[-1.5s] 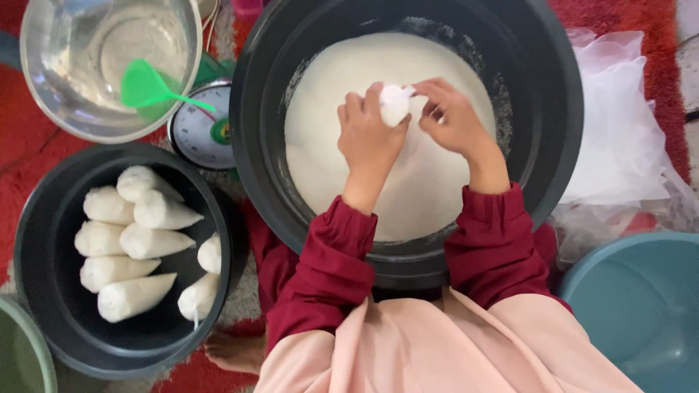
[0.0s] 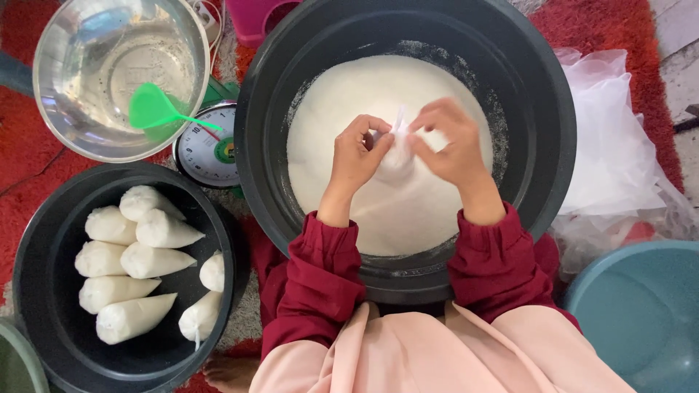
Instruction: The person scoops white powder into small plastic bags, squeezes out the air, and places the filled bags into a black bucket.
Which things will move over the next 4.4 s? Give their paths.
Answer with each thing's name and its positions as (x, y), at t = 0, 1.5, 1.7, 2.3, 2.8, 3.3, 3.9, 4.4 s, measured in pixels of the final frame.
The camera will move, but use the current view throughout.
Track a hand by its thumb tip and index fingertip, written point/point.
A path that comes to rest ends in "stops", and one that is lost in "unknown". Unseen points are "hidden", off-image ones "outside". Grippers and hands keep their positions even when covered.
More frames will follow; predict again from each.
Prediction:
left hand: (390, 136)/(388, 134) (377, 130)/(383, 127) (385, 137)/(387, 125) (385, 123)/(382, 125) (388, 127)/(384, 123) (368, 117)/(357, 105) (371, 117)/(382, 130) (362, 110)/(382, 129)
right hand: (404, 132)/(411, 123) (411, 129)/(414, 120) (399, 132)/(404, 128) (396, 139)/(404, 127) (401, 130)/(411, 123) (405, 124)/(413, 126) (419, 116)/(424, 124) (420, 119)/(421, 128)

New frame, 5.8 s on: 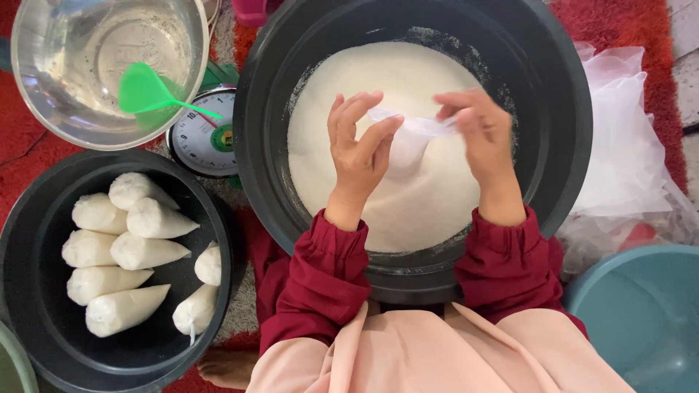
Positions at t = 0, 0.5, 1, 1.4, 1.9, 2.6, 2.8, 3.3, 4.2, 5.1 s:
clear plastic powder bag: (407, 143) (412, 137) (411, 144) (412, 145) (411, 145) (415, 138) (409, 146) (409, 138) (413, 139) (398, 129)
left hand: (397, 123)/(403, 121) (391, 127)/(401, 125) (388, 129)/(396, 127) (387, 132)/(393, 126) (388, 138)/(393, 130) (401, 129)/(402, 103) (387, 121)/(390, 105) (430, 169)/(394, 94) (439, 165)/(418, 112) (328, 115)/(348, 119)
right hand: (463, 113)/(434, 100) (459, 99)/(444, 118) (419, 134)/(431, 131) (456, 135)/(440, 140) (431, 145)/(436, 119) (442, 139)/(436, 108) (434, 133)/(437, 122) (457, 120)/(447, 124) (432, 128)/(433, 124) (433, 156)/(434, 105)

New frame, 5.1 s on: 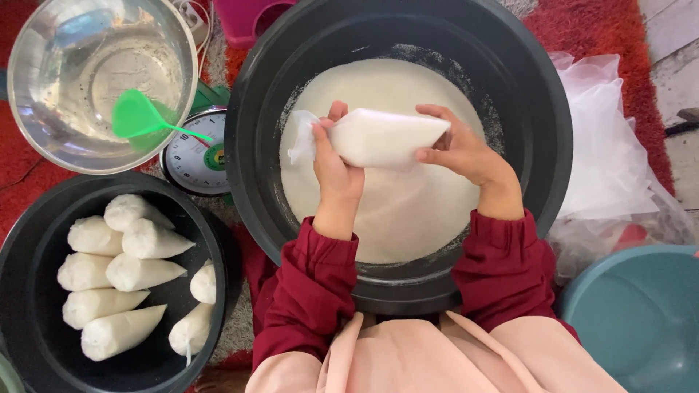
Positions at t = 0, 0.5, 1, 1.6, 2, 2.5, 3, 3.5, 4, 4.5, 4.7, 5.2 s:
clear plastic powder bag: (380, 139) (396, 107) (418, 110) (440, 108) (442, 109) (443, 109) (446, 110) (445, 111) (447, 113) stops
left hand: (310, 128)/(331, 131) (324, 123)/(339, 122) (346, 127)/(362, 110) (369, 129)/(400, 116) (368, 128)/(405, 117) (370, 126)/(405, 119) (373, 125)/(408, 120) stops
right hand: (415, 163)/(415, 113) (422, 125)/(424, 115) (454, 111)/(433, 96) (458, 112)/(471, 92) (460, 113)/(476, 92) (458, 114)/(476, 88) (462, 116)/(480, 89) (460, 116)/(476, 92) (460, 114)/(477, 97) (460, 119)/(476, 104) (458, 120)/(476, 105) (464, 114)/(489, 102)

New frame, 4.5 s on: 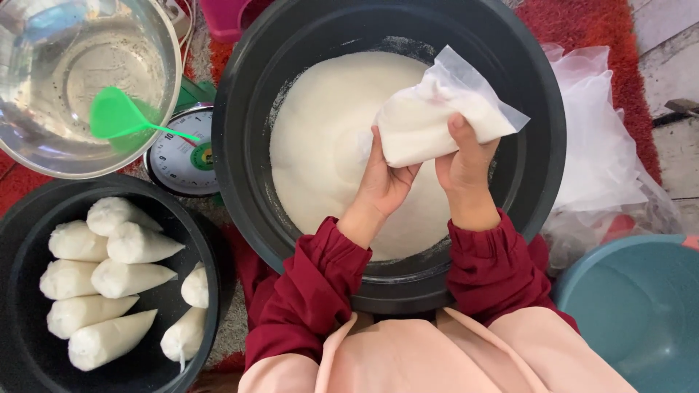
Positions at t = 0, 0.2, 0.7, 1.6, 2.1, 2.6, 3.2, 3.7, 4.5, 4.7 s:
clear plastic powder bag: (443, 115) (444, 115) (444, 113) (437, 113) (433, 111) (432, 100) (424, 95) (426, 98) (419, 91) (422, 88)
right hand: (455, 117)/(470, 101) (453, 117)/(470, 103) (458, 111)/(483, 99) (469, 102)/(486, 114) (460, 100)/(473, 93) (461, 78)/(470, 76) (448, 67)/(456, 60) (457, 78)/(458, 72) (432, 30)/(443, 33) (439, 22)/(446, 27)

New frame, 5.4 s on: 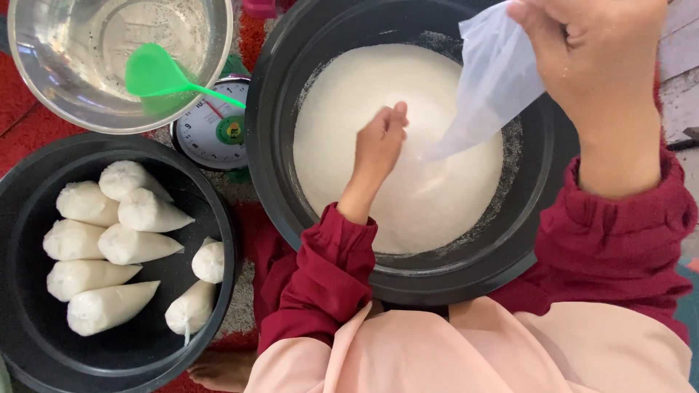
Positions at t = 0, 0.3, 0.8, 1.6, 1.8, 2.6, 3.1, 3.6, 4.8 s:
clear plastic powder bag: (491, 79) (504, 87) (500, 78) (465, 92) (468, 84) (465, 87) (465, 84) (454, 95) (464, 88)
left hand: (398, 108)/(407, 131) (427, 121)/(432, 160) (401, 112)/(401, 96) (395, 111)/(387, 89) (387, 108)/(367, 66) (388, 111)/(375, 66) (400, 114)/(375, 67) (399, 118)/(382, 71) (393, 116)/(380, 66)
right hand: outside outside/(559, 5) outside/(591, 3) (529, 90)/(539, 63) (526, 74)/(526, 90) (540, 87)/(544, 51) (527, 73)/(521, 84) (508, 77)/(511, 90) (534, 72)/(526, 82)

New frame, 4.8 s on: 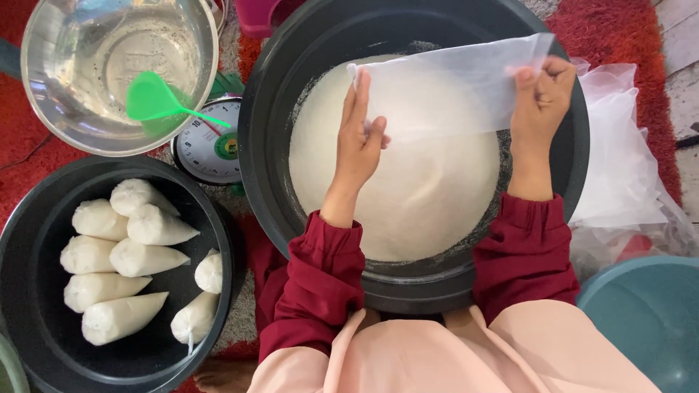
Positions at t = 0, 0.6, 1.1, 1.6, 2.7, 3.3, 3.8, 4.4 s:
clear plastic powder bag: (450, 90) (448, 98) (452, 91) (448, 91) (487, 63) (682, 122) hidden hidden
left hand: (383, 121)/(365, 74) (383, 120)/(366, 76) (387, 122)/(359, 73) (392, 115)/(356, 72) (397, 127)/(392, 104) (392, 109)/(395, 103) (389, 111)/(393, 108) (385, 122)/(384, 111)
right hand: (520, 70)/(515, 80) (512, 74)/(513, 91) (513, 72)/(510, 76) (519, 72)/(507, 87) (501, 86)/(492, 82) (650, 126)/(646, 112) (620, 89)/(619, 77) (439, 105)/(441, 86)

